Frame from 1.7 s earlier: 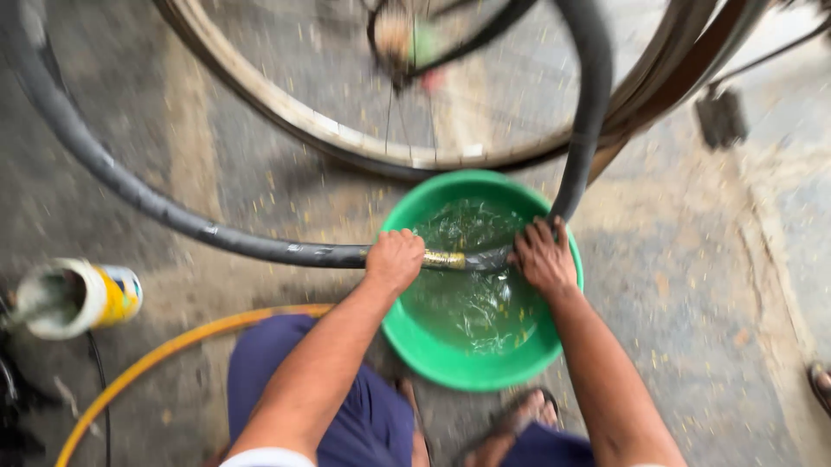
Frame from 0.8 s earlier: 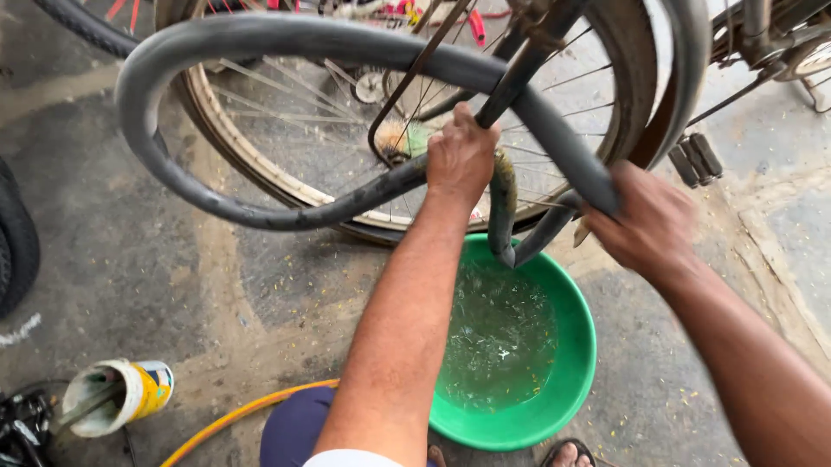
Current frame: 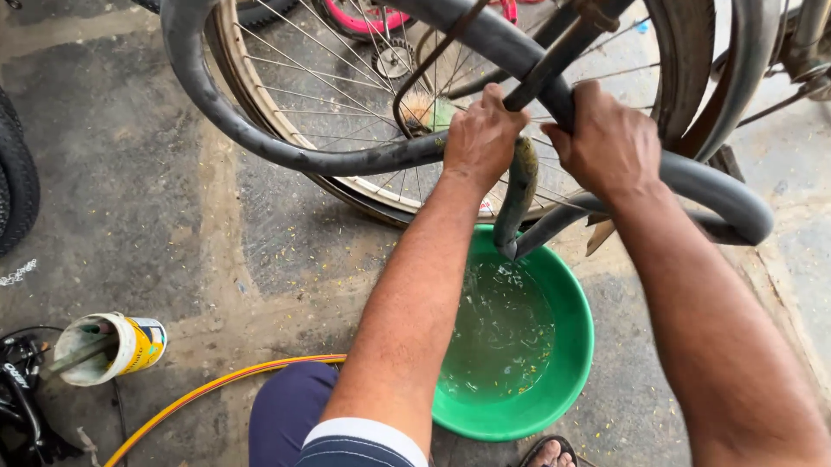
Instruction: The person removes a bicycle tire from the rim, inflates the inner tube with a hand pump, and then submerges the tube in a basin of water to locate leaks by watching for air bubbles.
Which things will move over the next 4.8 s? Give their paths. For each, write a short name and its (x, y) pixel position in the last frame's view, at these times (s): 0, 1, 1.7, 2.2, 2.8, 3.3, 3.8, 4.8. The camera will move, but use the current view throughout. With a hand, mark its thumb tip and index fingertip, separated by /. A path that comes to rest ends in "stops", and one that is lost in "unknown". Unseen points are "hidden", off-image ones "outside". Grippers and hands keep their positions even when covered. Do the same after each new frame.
black rubber inner tube: (396, 156) (408, 144) (597, 113) (632, 110) (633, 109) (377, 204) (343, 226) (287, 385)
left hand: (505, 125)/(518, 121) (501, 129)/(513, 124) (511, 125)/(521, 123) (393, 207)/(396, 195) (464, 196)/(475, 184) (79, 213)/(71, 201) (112, 209)/(107, 203) (123, 255)/(169, 217)
right hand: (545, 130)/(585, 109) (618, 167)/(687, 99) (775, 345)/(829, 343) outside outside (510, 337)/(516, 300) (560, 333)/(572, 295) outside/(442, 436)

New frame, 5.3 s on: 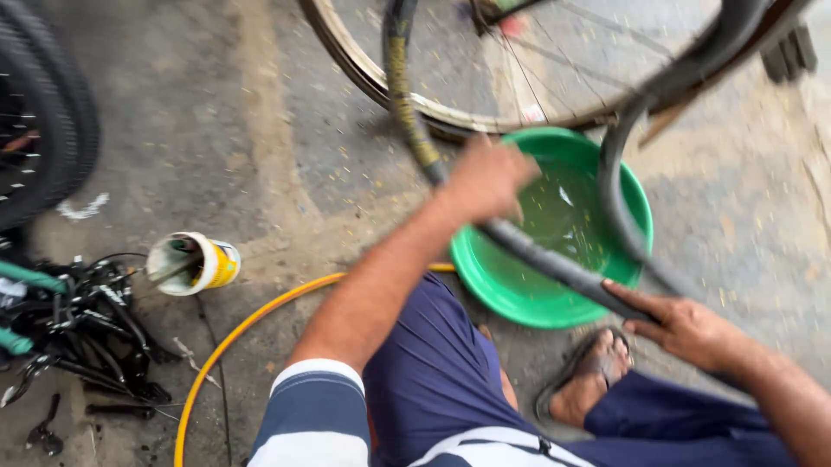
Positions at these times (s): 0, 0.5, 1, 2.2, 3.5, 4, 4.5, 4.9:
black rubber inner tube: (539, 257) (579, 246) (549, 249) (538, 245) (544, 249) (557, 233) (537, 225) (537, 227)
left hand: (510, 218)/(527, 178) (512, 186)/(498, 169) (491, 200)/(480, 190) (485, 197)/(474, 187) (504, 222)/(504, 215) (494, 211)/(521, 206) (495, 209)/(502, 197) (494, 210)/(497, 196)
right hand: (627, 327)/(604, 278) (721, 341)/(695, 307) (636, 312)/(616, 286) (602, 287)/(584, 276) (601, 288)/(579, 261) (622, 289)/(604, 264) (585, 269)/(570, 247) (579, 267)/(570, 250)

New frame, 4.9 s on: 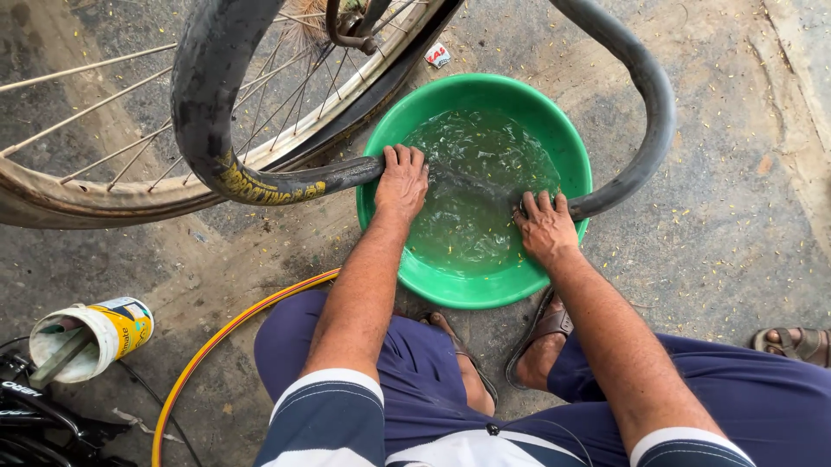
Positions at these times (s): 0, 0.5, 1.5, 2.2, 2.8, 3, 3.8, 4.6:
black rubber inner tube: (470, 184) (469, 183) (500, 203) (468, 200) (468, 199) (467, 200) (464, 197) (457, 212)
left hand: (419, 176)/(420, 158) (415, 180)/(423, 161) (444, 190)/(473, 182) (400, 204)/(420, 187) (408, 205)/(417, 187) (408, 205)/(417, 187) (407, 204)/(422, 184) (420, 215)/(442, 200)
right hand: (521, 221)/(510, 201) (520, 224)/(510, 203) (563, 235)/(553, 197) (526, 207)/(540, 192) (528, 202)/(534, 194) (527, 202)/(533, 194) (525, 207)/(534, 193) (474, 215)/(475, 193)

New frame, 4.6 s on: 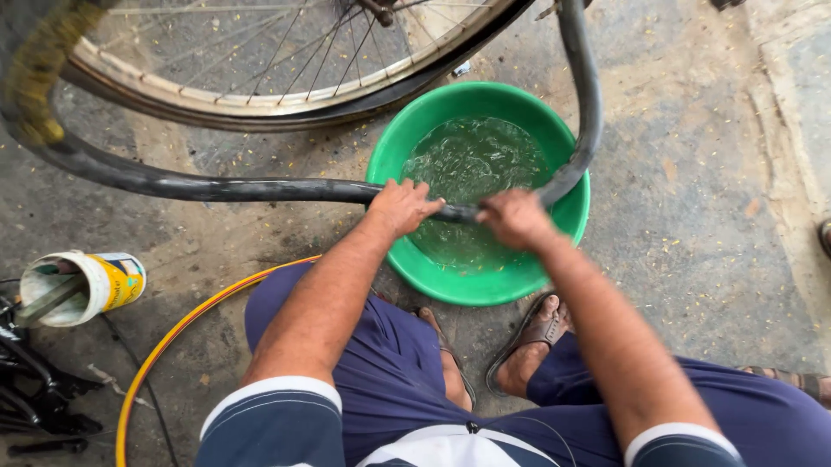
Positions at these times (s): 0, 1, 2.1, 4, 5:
black rubber inner tube: (457, 213) (469, 209) (468, 206) outside (470, 52)
left hand: (422, 212)/(444, 201) (418, 211)/(414, 199) (420, 214)/(417, 201) outside (251, 78)/(247, 80)
right hand: (473, 216)/(477, 196) (522, 187)/(542, 168) (526, 190)/(541, 177) (787, 22)/outside outside

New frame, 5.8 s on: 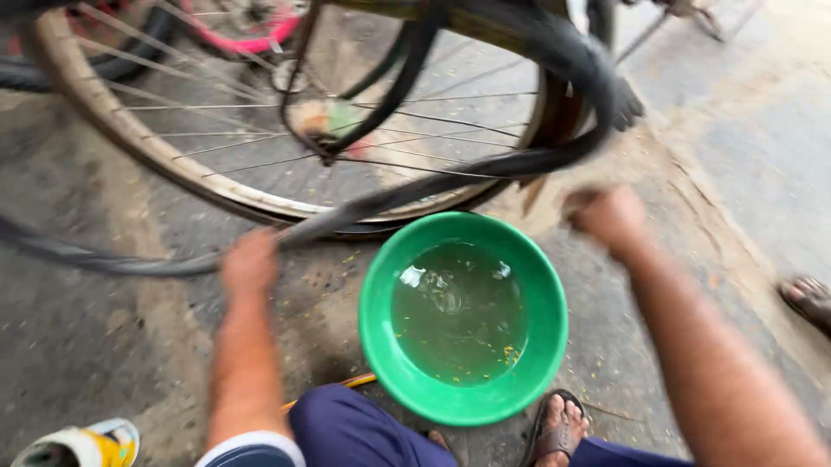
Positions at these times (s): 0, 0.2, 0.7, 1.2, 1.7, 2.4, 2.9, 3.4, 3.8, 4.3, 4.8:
black rubber inner tube: (415, 191) (363, 221) (285, 354) (472, 357) (469, 320) (462, 322) (463, 320) (462, 319) (462, 321) (470, 340) (457, 337)
left hand: (265, 251)/(259, 240) (129, 327)/(127, 318) (388, 374)/(407, 351) (433, 361)/(461, 314) (403, 310)/(425, 299) (405, 320)/(415, 307) (405, 321)/(414, 307) (404, 321)/(414, 306) (402, 309)/(408, 296) (427, 325)/(452, 319) (402, 308)/(405, 296)
right hand: (575, 195)/(578, 195) (492, 277)/(498, 260) (417, 403)/(414, 335) (545, 380)/(512, 358) (562, 362)/(537, 335) (535, 354)/(514, 337) (531, 355)/(512, 338) (530, 355)/(512, 338) (529, 356)/(508, 337) (515, 370)/(494, 342) (530, 359)/(515, 339)

